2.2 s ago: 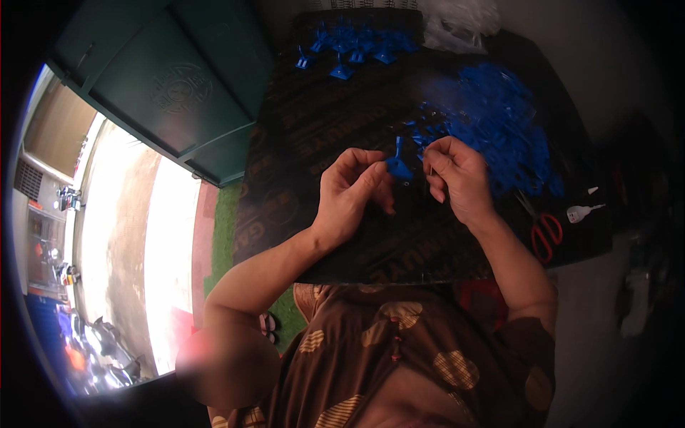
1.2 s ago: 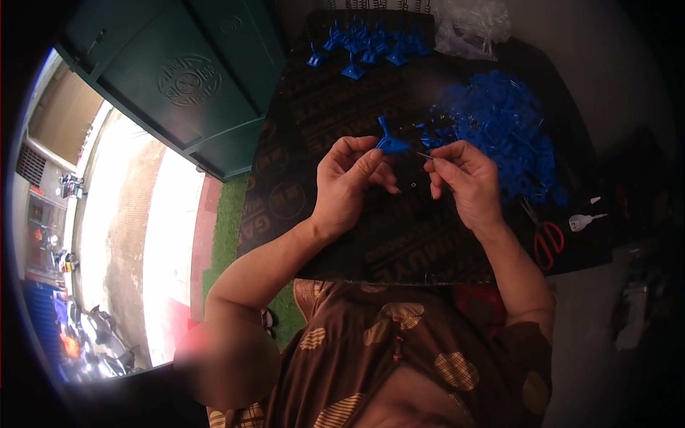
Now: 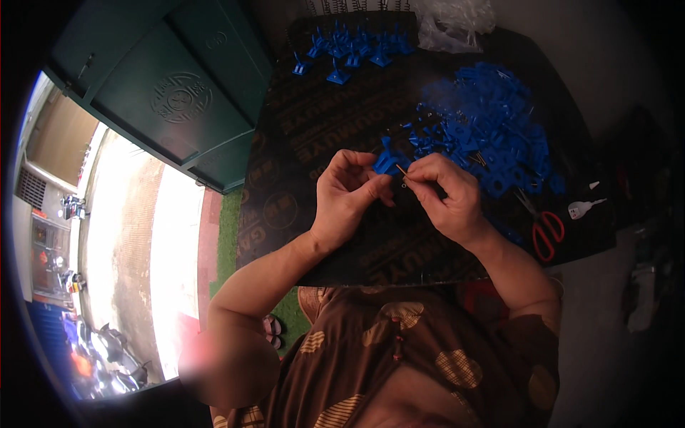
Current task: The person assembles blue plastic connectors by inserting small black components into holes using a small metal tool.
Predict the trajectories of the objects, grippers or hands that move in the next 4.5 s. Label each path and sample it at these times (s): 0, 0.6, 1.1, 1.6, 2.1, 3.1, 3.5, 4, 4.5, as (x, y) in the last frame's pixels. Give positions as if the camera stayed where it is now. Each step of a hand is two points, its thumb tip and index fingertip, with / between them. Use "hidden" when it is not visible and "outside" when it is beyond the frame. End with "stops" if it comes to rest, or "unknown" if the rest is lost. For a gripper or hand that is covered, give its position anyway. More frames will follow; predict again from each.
blue plastic connector: (389, 162) (393, 166) (391, 166) (394, 165) (402, 169) (407, 171) (394, 166) (399, 174) (398, 179)
small metal pin: (402, 170) (400, 176) (406, 171) (412, 164) (421, 164) hidden hidden hidden hidden
left hand: (385, 179)/(374, 162) (379, 172)/(372, 165) (384, 179)/(380, 144) (388, 177)/(384, 146) (394, 180)/(393, 155) (407, 194)/(393, 156) (398, 184)/(379, 150) (400, 194)/(380, 157) (404, 204)/(383, 160)
right hand: (411, 181)/(416, 179) (407, 183)/(412, 180) (411, 174)/(413, 173) (417, 165)/(416, 173) (424, 164)/(424, 175) (433, 162)/(430, 169) (431, 159)/(425, 165) (427, 167)/(424, 160) (417, 176)/(417, 169)

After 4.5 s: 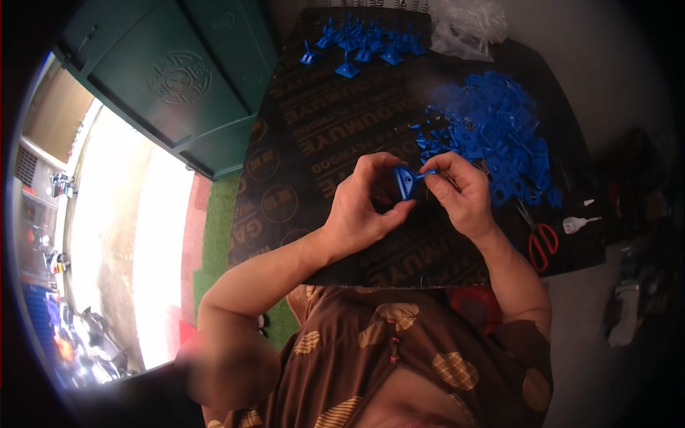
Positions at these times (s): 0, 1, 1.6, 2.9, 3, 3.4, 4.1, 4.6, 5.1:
blue plastic connector: (407, 181) (408, 187) (409, 190) (408, 185) (409, 186) (411, 190) (410, 190) (407, 182) (392, 166)
left hand: (409, 206)/(394, 160) (410, 213)/(400, 164) (409, 217)/(407, 167) (408, 210)/(406, 163) (408, 210)/(406, 162) (407, 216)/(407, 168) (409, 213)/(408, 166) (403, 200)/(404, 161) (379, 168)/(396, 153)
right hand: (426, 179)/(426, 172) (429, 190)/(427, 181) (424, 198)/(431, 191) (422, 194)/(433, 183) (423, 193)/(435, 185) (424, 190)/(431, 188) (420, 194)/(432, 190) (443, 177)/(439, 174) (443, 158)/(436, 155)

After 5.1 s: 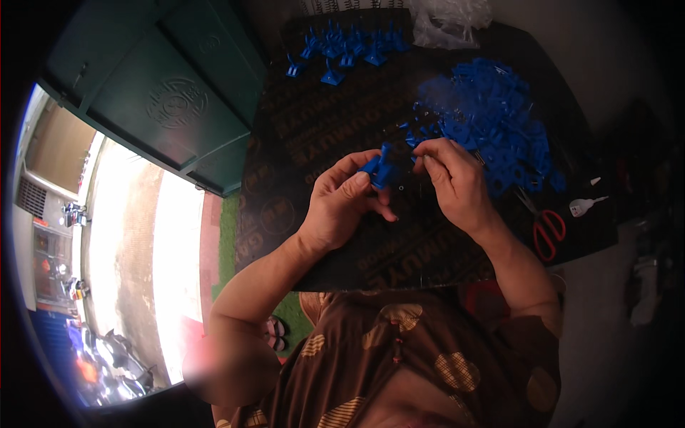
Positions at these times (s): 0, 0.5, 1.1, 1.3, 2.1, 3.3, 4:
blue plastic connector: (378, 169) (365, 161) (366, 169) (372, 172) (394, 175) (407, 193) (399, 180)
small metal pin: hidden hidden (419, 168) (419, 166) hidden hidden (414, 149)
left hand: (363, 173)/(382, 156) (337, 156)/(385, 159) (335, 161)/(388, 166) (341, 162)/(392, 169) (363, 169)/(391, 177) (398, 198)/(401, 198) (392, 190)/(397, 185)
right hand: (429, 154)/(422, 152) (427, 159)/(415, 153) (425, 165)/(426, 160) (429, 166)/(424, 159) (411, 184)/(416, 177) (419, 165)/(412, 159) (428, 157)/(415, 143)

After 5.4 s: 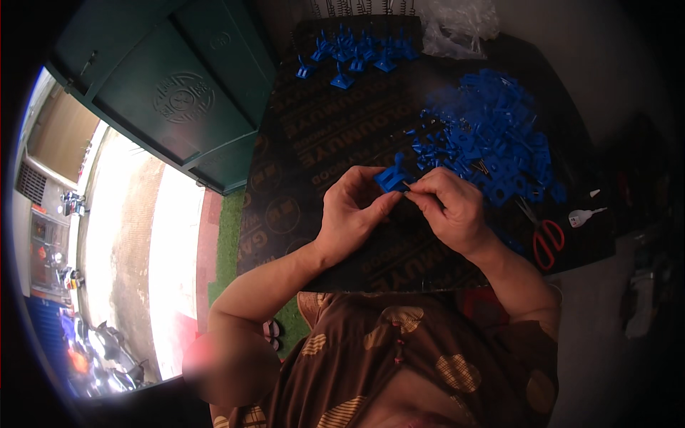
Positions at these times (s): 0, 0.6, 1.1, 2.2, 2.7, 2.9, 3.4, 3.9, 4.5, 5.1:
blue plastic connector: (392, 178) (396, 184) (395, 185) (392, 192) (394, 186) (394, 187) (394, 190) (390, 197) (389, 196) (396, 183)
left hand: (397, 193)/(388, 173) (385, 183)/(384, 170) (384, 184)/(386, 178) (383, 182)/(384, 183) (381, 179)/(386, 176) (382, 179)/(386, 173) (382, 173)/(388, 179) (380, 170)/(383, 183) (380, 175)/(383, 179) (387, 190)/(388, 165)
right hand: (415, 192)/(419, 189) (410, 187)/(415, 185) (407, 184)/(413, 189) (404, 188)/(409, 192) (409, 182)/(413, 188) (408, 182)/(414, 189) (408, 185)/(413, 189) (402, 193)/(408, 195) (401, 195)/(406, 196) (410, 181)/(414, 187)

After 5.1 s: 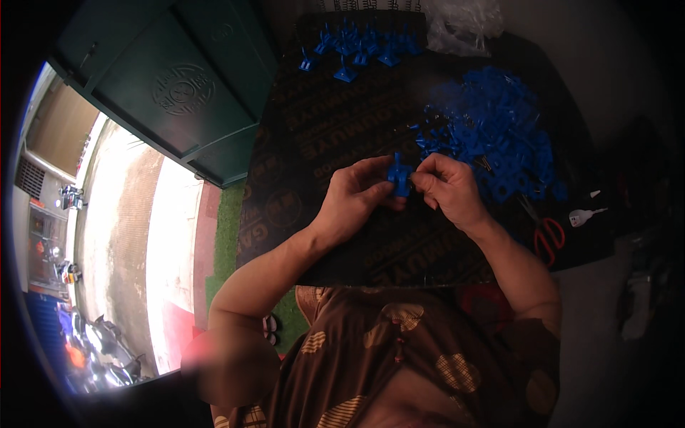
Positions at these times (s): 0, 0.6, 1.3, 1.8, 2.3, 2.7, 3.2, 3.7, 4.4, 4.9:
right hand: (414, 176)/(418, 183) (414, 175)/(417, 181) (418, 179)/(408, 150) (418, 179)/(408, 151) (416, 182)/(406, 154) (418, 179)/(405, 158) (417, 176)/(406, 159) (415, 179)/(407, 167) (411, 180)/(409, 168) (412, 179)/(409, 185)

